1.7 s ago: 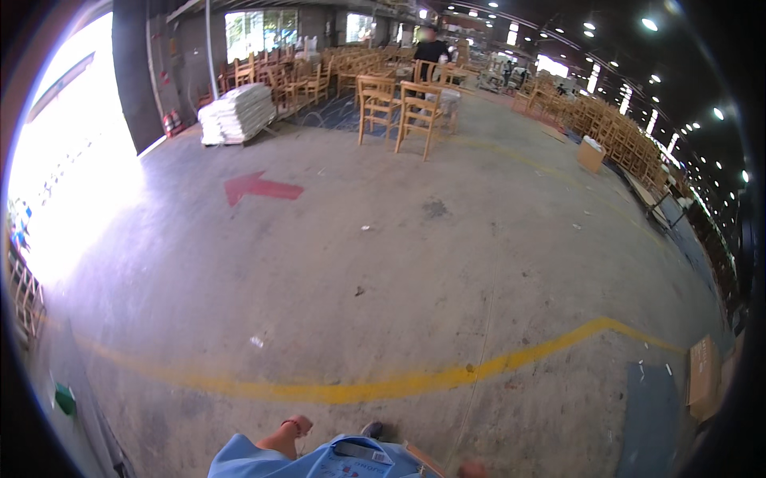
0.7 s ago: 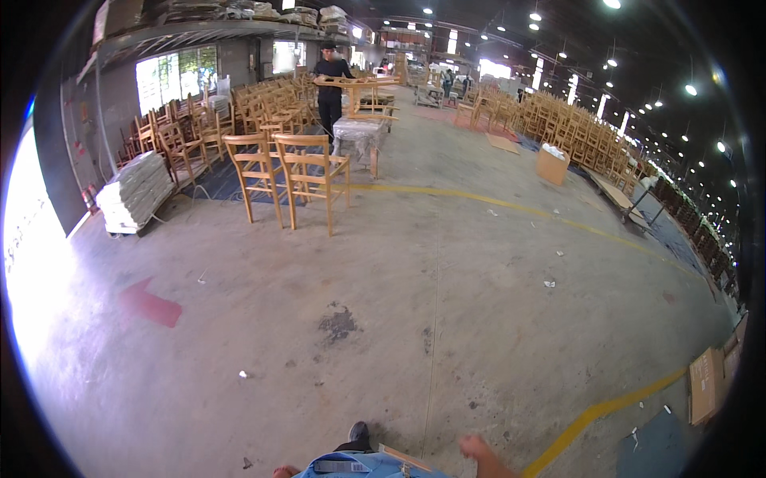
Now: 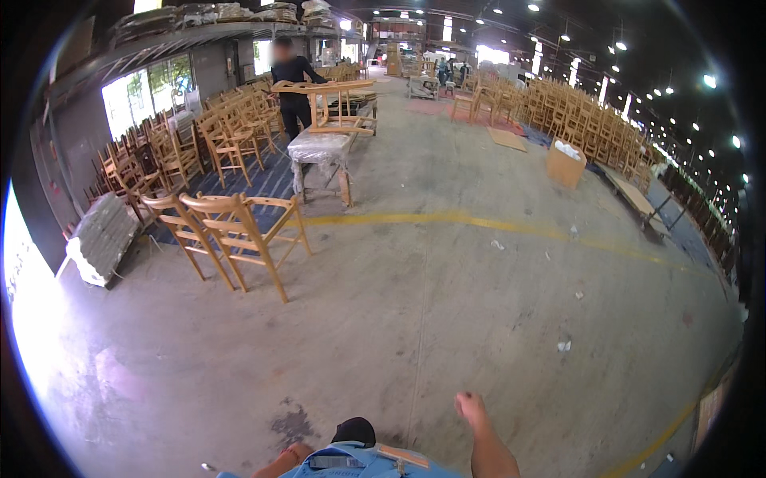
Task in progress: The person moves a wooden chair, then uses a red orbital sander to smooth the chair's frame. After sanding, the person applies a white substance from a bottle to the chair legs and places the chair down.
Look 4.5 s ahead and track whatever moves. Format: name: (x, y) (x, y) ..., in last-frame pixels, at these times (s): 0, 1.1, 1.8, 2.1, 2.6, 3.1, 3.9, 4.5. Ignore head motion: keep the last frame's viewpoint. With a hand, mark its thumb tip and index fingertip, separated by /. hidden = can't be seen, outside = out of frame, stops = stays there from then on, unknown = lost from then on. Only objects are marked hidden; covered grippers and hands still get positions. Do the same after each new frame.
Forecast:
left hand: (311, 453)/(309, 452) (374, 263)/(372, 266) (371, 142)/(368, 145) (348, 131)/(344, 135) (316, 131)/(310, 136) (319, 138)/(312, 140) (324, 146)/(317, 150) (374, 151)/(374, 155)
right hand: (458, 399)/(457, 401) (463, 194)/(462, 197) (450, 184)/(451, 186) (440, 140)/(440, 141) (418, 135)/(419, 137) (415, 127)/(416, 129) (417, 132)/(419, 135) (413, 138)/(413, 142)

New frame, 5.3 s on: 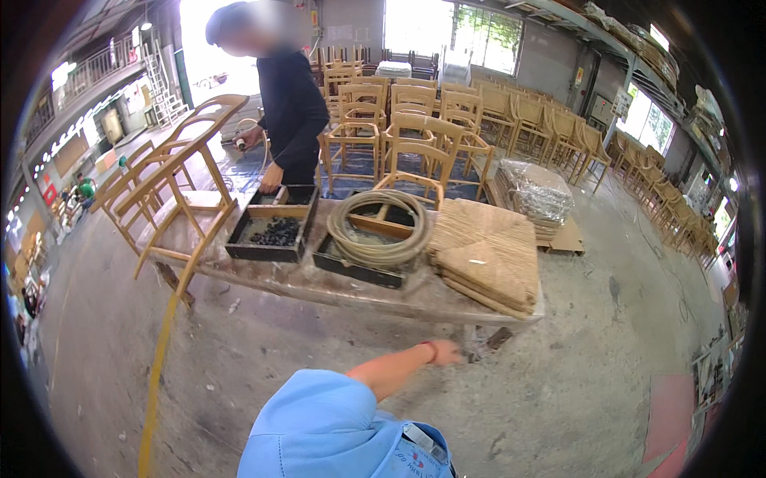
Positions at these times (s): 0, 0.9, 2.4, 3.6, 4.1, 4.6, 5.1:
left hand: (457, 362)/(453, 356) (642, 360)/(637, 359) (671, 404)/(667, 403) (693, 422)/(691, 422) unknown

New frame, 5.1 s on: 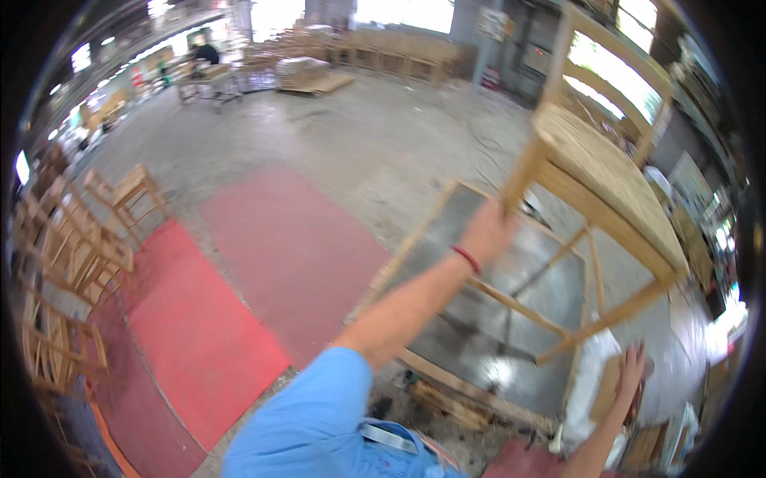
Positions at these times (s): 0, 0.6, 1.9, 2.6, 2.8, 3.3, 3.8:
wooden chair with woven seat: (595, 191) (586, 194) (583, 199) (548, 220) (575, 223) (562, 209) (552, 205)
left hand: (512, 217)/(503, 201) (498, 195)/(485, 190) (488, 180)/(475, 176) (466, 157)/(453, 155) (500, 180)/(486, 178) (518, 183)/(506, 183) (532, 175)/(523, 177)
right hand: (629, 355)/(638, 342) (633, 292)/(641, 287) (612, 339)/(620, 328) (525, 439)/(521, 438) (550, 384)/(557, 378) (574, 304)/(574, 308) (577, 271)/(578, 274)

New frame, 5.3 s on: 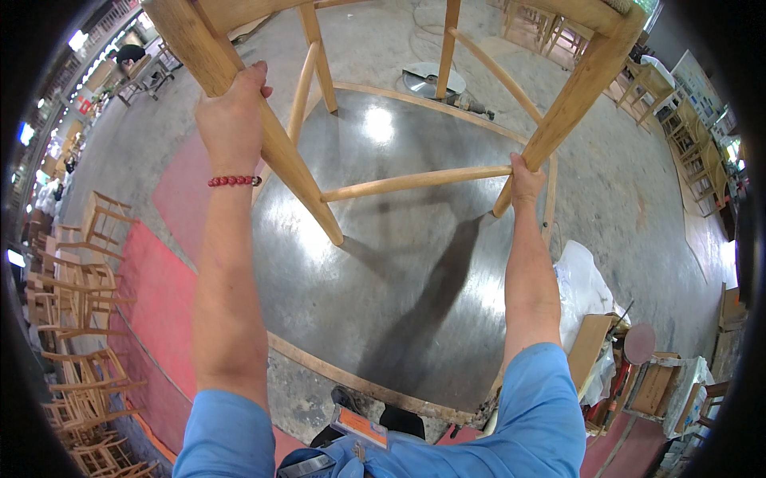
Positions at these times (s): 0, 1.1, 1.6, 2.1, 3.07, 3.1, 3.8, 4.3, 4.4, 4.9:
wooden chair with woven seat: (401, 48) (396, 67) (375, 53) (431, 18) (472, 68) (482, 83) outside outside outside outside
left hand: (260, 66)/(257, 75) (202, 123)/(207, 113) (159, 127)/(173, 116) (192, 84)/(196, 82) (161, 267)/(145, 240) (172, 285)/(152, 257) (168, 251)/(220, 226) unknown
right hand: (511, 152)/(513, 156) (448, 344)/(465, 341) (430, 414)/(443, 413) (599, 195)/(603, 188) unknown

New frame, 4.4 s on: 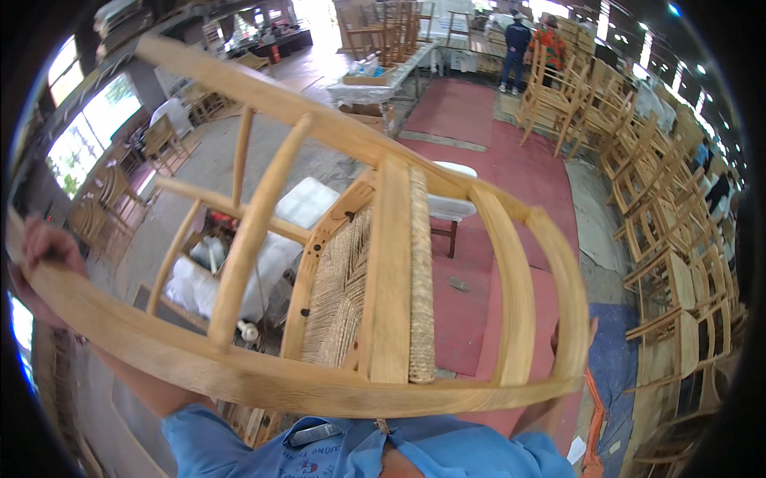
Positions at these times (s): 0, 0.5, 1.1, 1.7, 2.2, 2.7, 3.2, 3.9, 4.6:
wooden chair with woven seat: (371, 275) (426, 190) (449, 165) (453, 173) (452, 178) stops
red orbital sander: (223, 225) (223, 225) (223, 225) (223, 225) (223, 225) (206, 229) (261, 198) (318, 194) (416, 202)
right hand: (587, 321)/(574, 309) (483, 325)/(474, 329) (485, 270)/(494, 276) (526, 163)/(532, 163) (537, 157)/(551, 162) (508, 160)/(521, 162) (323, 205)/(312, 219) (321, 175)/(308, 191) (419, 235)/(417, 215)

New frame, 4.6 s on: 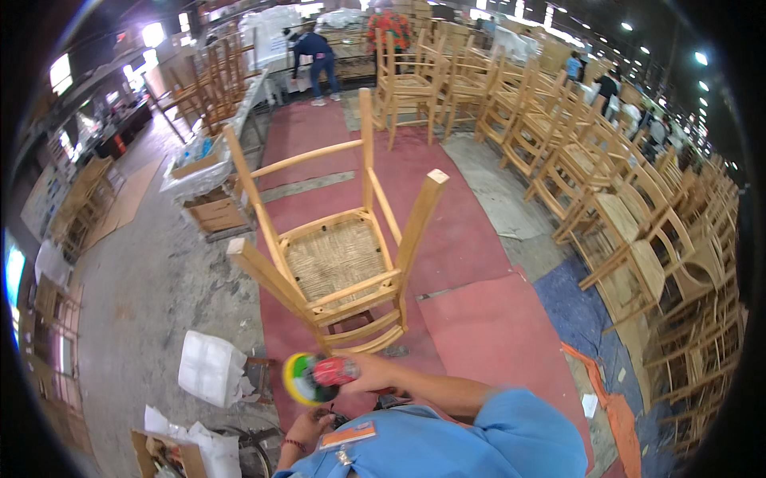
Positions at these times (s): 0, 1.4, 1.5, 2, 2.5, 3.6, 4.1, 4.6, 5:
red orbital sander: (326, 374) (316, 432) (320, 427) (327, 418) hidden (366, 376) (371, 300) (233, 241) (238, 221)
left hand: (333, 418)/(328, 414) outside outside outside outside (238, 356)/(223, 336) (296, 267)/(278, 244) (301, 258)/(288, 243) (302, 257)/(290, 243)
right hand: (348, 396)/(332, 368) (327, 417)/(324, 413) (328, 417)/(325, 412) (331, 414)/(328, 411) (338, 407)/(333, 404) (388, 376)/(386, 366) (423, 320)/(420, 273) (278, 239)/(282, 207) (285, 223)/(289, 192)

